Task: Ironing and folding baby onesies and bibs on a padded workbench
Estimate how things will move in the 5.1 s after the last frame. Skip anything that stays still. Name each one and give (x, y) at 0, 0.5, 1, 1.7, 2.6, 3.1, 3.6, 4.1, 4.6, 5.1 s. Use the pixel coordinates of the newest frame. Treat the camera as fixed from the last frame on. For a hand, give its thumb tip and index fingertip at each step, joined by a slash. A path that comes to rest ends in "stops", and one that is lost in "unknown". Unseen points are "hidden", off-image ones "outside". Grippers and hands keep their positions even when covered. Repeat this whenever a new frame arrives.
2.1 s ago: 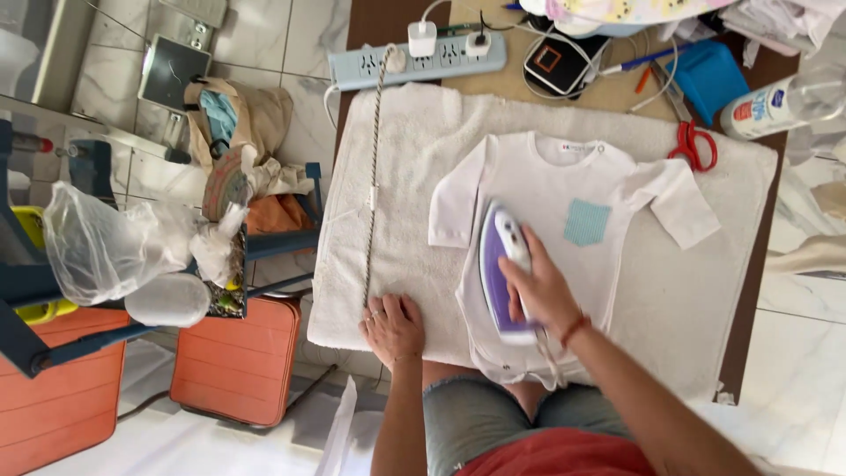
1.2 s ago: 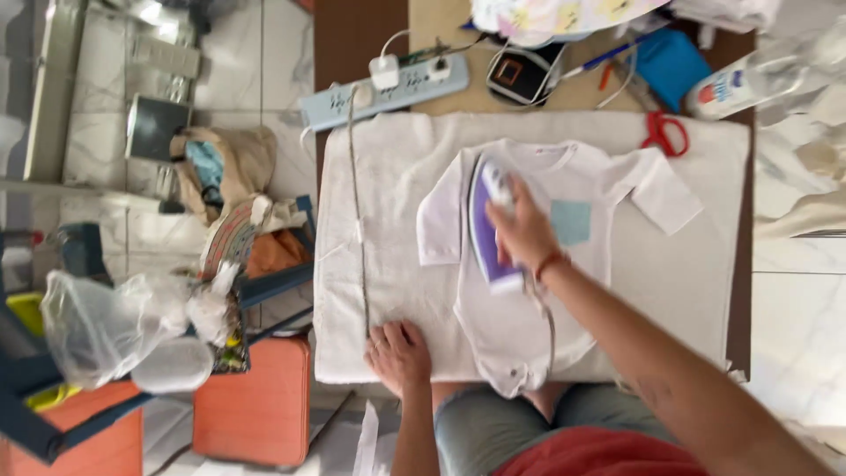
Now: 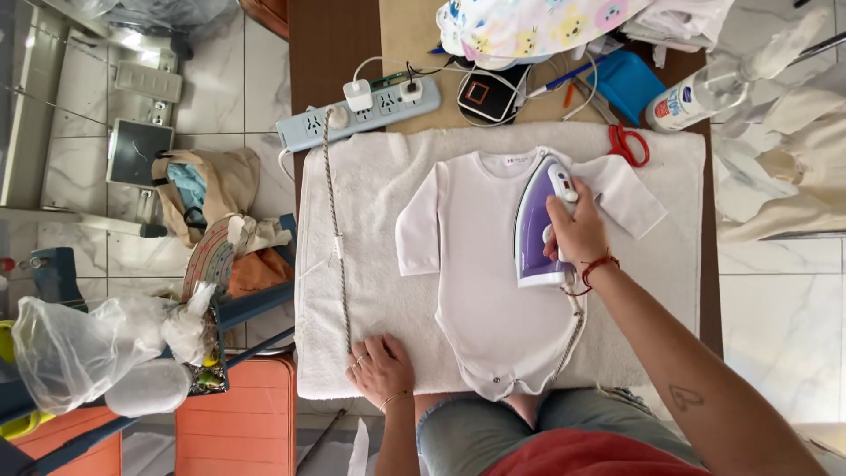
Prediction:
purple and white iron: (545, 222) (512, 239) (478, 242) (548, 265) (491, 270) (506, 278) (502, 336) (577, 315) (693, 313) (684, 285)
white baby onesie with teal pocket: (505, 267) (505, 267) (505, 267) (505, 267) (505, 267) (505, 267) (505, 267) (505, 267) (460, 289) (423, 292)
left hand: (382, 336)/(381, 351) (381, 333)/(382, 348) (386, 334)/(384, 344) (387, 335)/(385, 347) (385, 334)/(381, 347) (383, 337)/(381, 348) (384, 336)/(381, 348) (424, 320)/(419, 321) (375, 326)/(365, 317) (588, 295)/(583, 261)
right hand: (551, 200)/(564, 179) (514, 219)/(523, 201) (481, 219)/(504, 205) (540, 266)/(536, 230) (478, 274)/(472, 232) (502, 290)/(488, 254) (498, 374)/(467, 342) (567, 319)/(562, 281) (694, 300)/(695, 270) (685, 267)/(697, 243)

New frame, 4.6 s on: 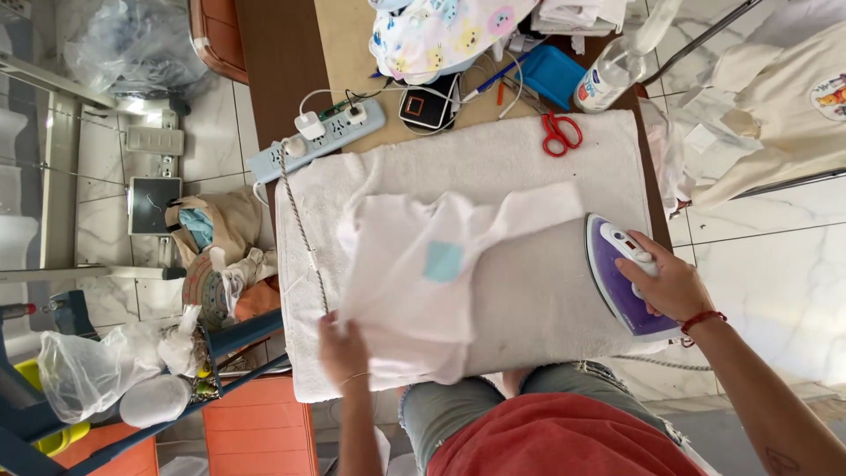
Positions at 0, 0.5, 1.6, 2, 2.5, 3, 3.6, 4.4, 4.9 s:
purple and white iron: (627, 275) (616, 250) (529, 287) (514, 272) (573, 230) (575, 225) (570, 247) (478, 209) (507, 204)
white baby onesie with teal pocket: (412, 280) (388, 288) (390, 287) (391, 285) (439, 295) (501, 316) (512, 309) (480, 311) (480, 311)
left hand: (348, 324)/(340, 316) (542, 273)/(532, 241) (457, 228)/(440, 219) (457, 227)/(444, 219) (554, 297)/(544, 286) (445, 260)/(455, 237) (488, 183)/(479, 170) (384, 231)/(373, 241) (389, 234)/(378, 241)
right hand: (622, 263)/(627, 235) (612, 234)/(626, 210) (520, 303)/(511, 270) (505, 278)/(496, 246) (565, 219)/(570, 192) (565, 213)/(567, 186) (565, 245)/(563, 208) (465, 202)/(475, 174) (493, 195)/(501, 167)

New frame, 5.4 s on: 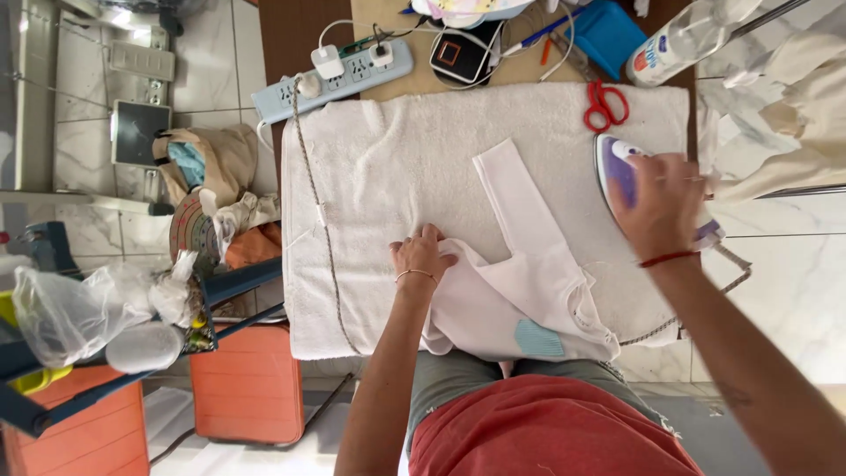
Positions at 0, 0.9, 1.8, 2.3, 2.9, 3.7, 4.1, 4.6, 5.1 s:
purple and white iron: (641, 189) hidden (644, 198) (506, 226) (472, 224) (561, 283) (662, 256) (678, 256) (678, 256)
white baby onesie with teal pocket: (513, 299) (521, 190) (485, 256) (482, 262) (483, 258) (488, 254) (488, 254) (485, 254) (476, 242)
left hand: (455, 259)/(438, 243) (351, 261)/(371, 265) (592, 357)/(603, 333) (429, 303)/(400, 269) (361, 293)/(351, 294) (389, 281)/(396, 269) (437, 243)/(425, 203) (454, 339)/(444, 322) (452, 270)/(454, 252)
right hand: (603, 187)/(626, 164) (671, 278)/(683, 256) (634, 186)/(662, 164) (486, 239)/(485, 211) (448, 244)/(448, 212) (536, 303)/(530, 271) (661, 245)/(678, 220) (583, 364)/(593, 338) (589, 214)/(588, 219)

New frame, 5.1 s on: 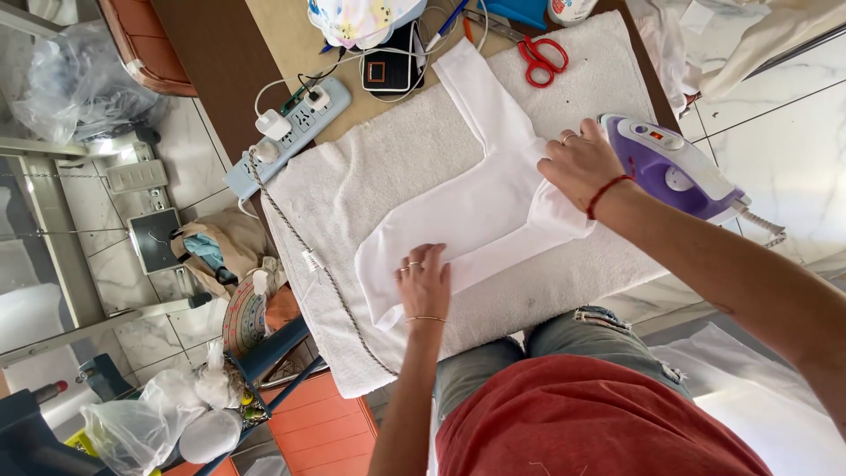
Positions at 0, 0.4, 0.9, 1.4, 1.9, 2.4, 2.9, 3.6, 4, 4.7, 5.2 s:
white baby onesie with teal pocket: (469, 227) (467, 222) (471, 226) (475, 224) (481, 212) (483, 234) (475, 243) (486, 247) (474, 241) (480, 240) (489, 237)
left hand: (449, 265)/(444, 249) (448, 226)/(492, 218) (472, 251)/(458, 248) (507, 256)/(502, 228) (400, 225)/(374, 202) (411, 256)/(416, 250) (536, 179)/(515, 165) (457, 254)/(422, 239) (487, 241)/(443, 210) (385, 271)/(364, 274) (412, 277)/(392, 275)
right hand: (557, 166)/(558, 171) (500, 212)/(509, 204) (578, 217)/(572, 213) (518, 253)/(501, 226) (525, 151)/(536, 111) (549, 206)/(560, 196) (555, 217)/(552, 199) (529, 188)/(539, 190) (502, 205)/(511, 186) (609, 265)/(612, 268) (500, 261)/(486, 248)

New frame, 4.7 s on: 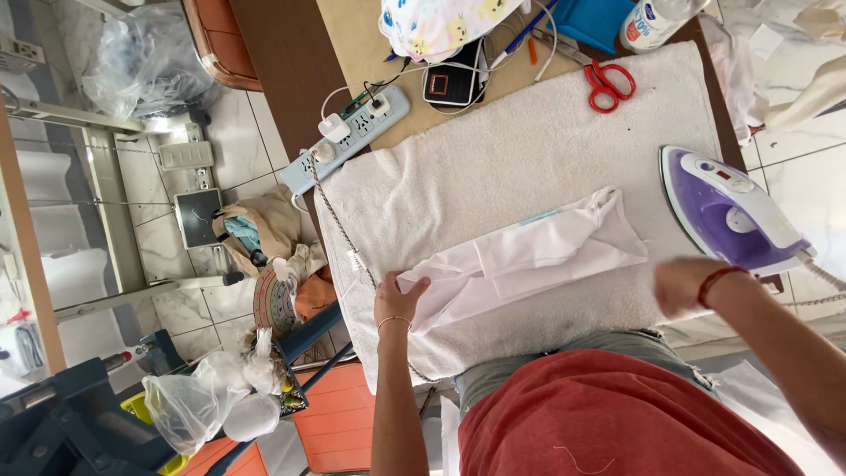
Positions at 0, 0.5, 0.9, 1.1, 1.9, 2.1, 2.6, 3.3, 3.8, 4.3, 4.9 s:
white baby onesie with teal pocket: (522, 260) (540, 260) (529, 262) (540, 262) (577, 244) (580, 243) (583, 245) outside outside outside hidden
left hand: (427, 282)/(405, 282) (457, 292)/(435, 287) (444, 299)/(426, 296) (473, 293)/(445, 284) (566, 268)/(551, 225) (568, 273)/(549, 227) (553, 281)/(532, 274) unknown
right hand: (657, 302)/(658, 305) (543, 285)/(531, 271) (602, 231)/(588, 235) (582, 247)/(570, 243) (624, 227)/(625, 200) (568, 237)/(558, 210) (578, 275)/(586, 247) outside outside (559, 230)/(563, 219) (555, 248)/(556, 242)

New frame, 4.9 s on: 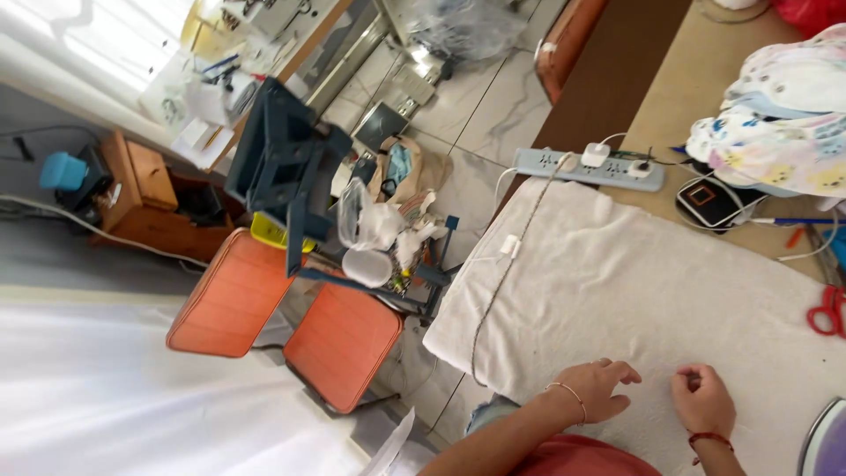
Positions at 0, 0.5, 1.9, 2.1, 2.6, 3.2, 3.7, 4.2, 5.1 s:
left hand: (624, 400)/(636, 380) (612, 412)/(623, 391) (631, 410)/(643, 393) (633, 412)/(643, 395) (634, 409)/(645, 393) (623, 386)/(635, 358) (604, 302)/(612, 270) (602, 289)/(610, 258) (612, 286)/(621, 258)
right hand: (678, 379)/(679, 375) (681, 380)/(680, 376) (683, 378)/(679, 375) (683, 378)/(680, 376) (682, 379)/(679, 376) (680, 375)/(681, 362) (694, 323)/(720, 304) (687, 310)/(715, 295) (696, 318)/(724, 293)

